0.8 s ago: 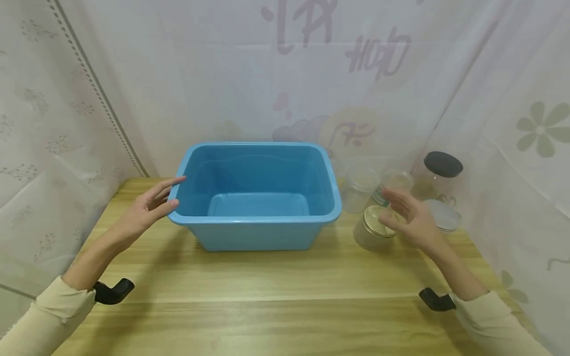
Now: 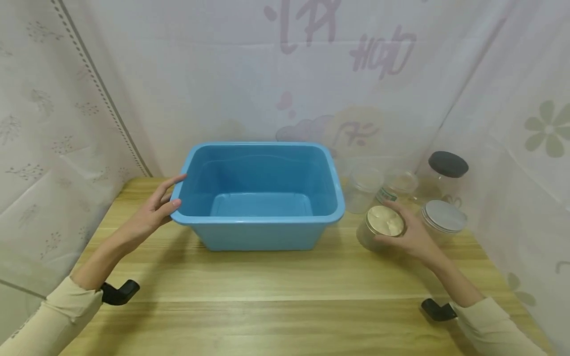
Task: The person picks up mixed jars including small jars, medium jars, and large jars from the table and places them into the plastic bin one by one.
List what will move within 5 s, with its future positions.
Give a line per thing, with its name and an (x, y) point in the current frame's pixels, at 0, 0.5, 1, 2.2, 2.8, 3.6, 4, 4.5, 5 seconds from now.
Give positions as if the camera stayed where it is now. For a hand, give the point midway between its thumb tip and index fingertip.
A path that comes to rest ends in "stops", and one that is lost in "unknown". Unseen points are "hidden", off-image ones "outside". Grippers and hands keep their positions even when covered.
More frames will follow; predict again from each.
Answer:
small clear jar with gold lid: (379, 227) (379, 227) (379, 224) (378, 216) (379, 210) (374, 196) (372, 185) (368, 177) (366, 170)
right hand: (391, 220) (392, 219) (391, 215) (389, 207) (391, 202) (381, 188) (378, 177) (373, 172) (369, 166)

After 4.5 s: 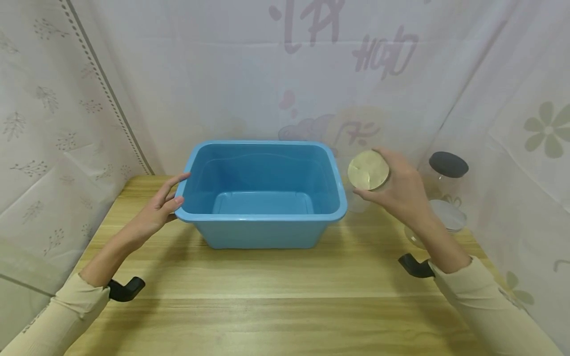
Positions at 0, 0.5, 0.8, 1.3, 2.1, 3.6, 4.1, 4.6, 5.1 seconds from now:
small clear jar with gold lid: (370, 176) (368, 170) (365, 166) (358, 161) (334, 160) hidden (242, 201) stops
right hand: (375, 171) (371, 166) (368, 161) (359, 156) (334, 158) (297, 173) (296, 173) (314, 164) (332, 158)

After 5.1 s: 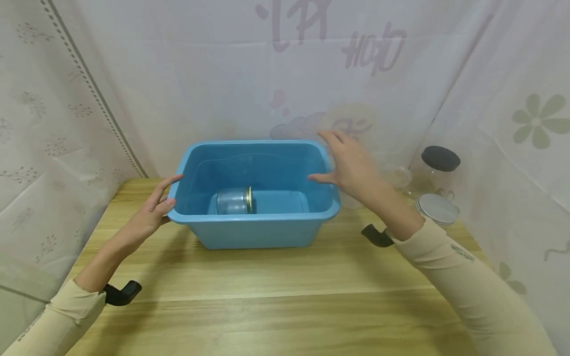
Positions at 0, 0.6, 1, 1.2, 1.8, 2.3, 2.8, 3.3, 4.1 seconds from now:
right hand: (324, 156) (341, 156) (350, 158) (354, 159) (365, 160) (381, 156) (404, 155) (427, 165) (443, 191)

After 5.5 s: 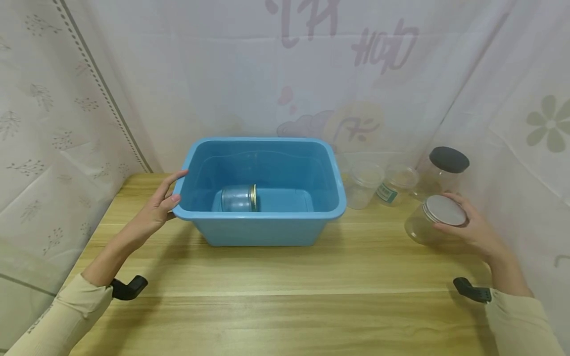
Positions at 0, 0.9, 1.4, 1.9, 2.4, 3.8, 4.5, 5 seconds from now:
medium clear jar with silver lid: (435, 219) (435, 219) (434, 219) (430, 215) (427, 212) (413, 203) (405, 198) (403, 195)
right hand: (451, 209) (457, 213) (458, 213) (456, 209) (452, 207) (435, 194) (428, 188) (425, 185)

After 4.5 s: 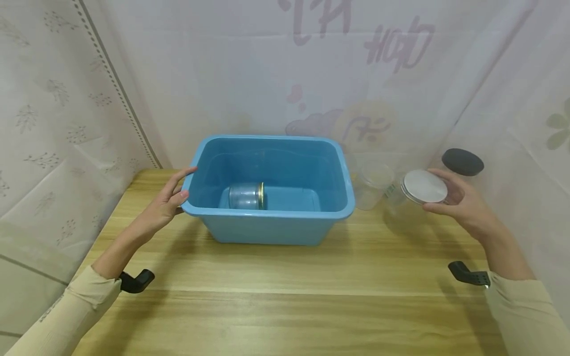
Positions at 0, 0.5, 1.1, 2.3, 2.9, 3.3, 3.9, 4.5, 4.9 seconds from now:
medium clear jar with silver lid: (415, 200) (412, 197) (421, 183) (407, 166) (388, 159) (381, 148) (365, 138) (336, 148) (324, 155)
right hand: (438, 191) (435, 188) (444, 174) (425, 152) (402, 144) (392, 134) (359, 121) (321, 131) (303, 144)

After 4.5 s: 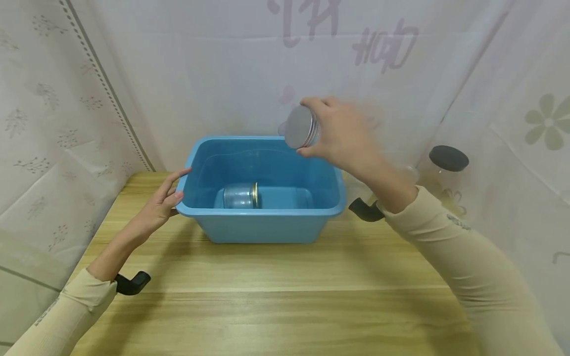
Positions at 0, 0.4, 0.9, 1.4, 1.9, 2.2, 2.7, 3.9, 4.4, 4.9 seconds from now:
medium clear jar with silver lid: (318, 133) (306, 139) (307, 146) (305, 151) (280, 195) stops
right hand: (310, 128) (294, 141) (291, 152) (288, 153) (280, 165) (282, 166) (293, 158) (329, 153) (348, 145) (366, 140)

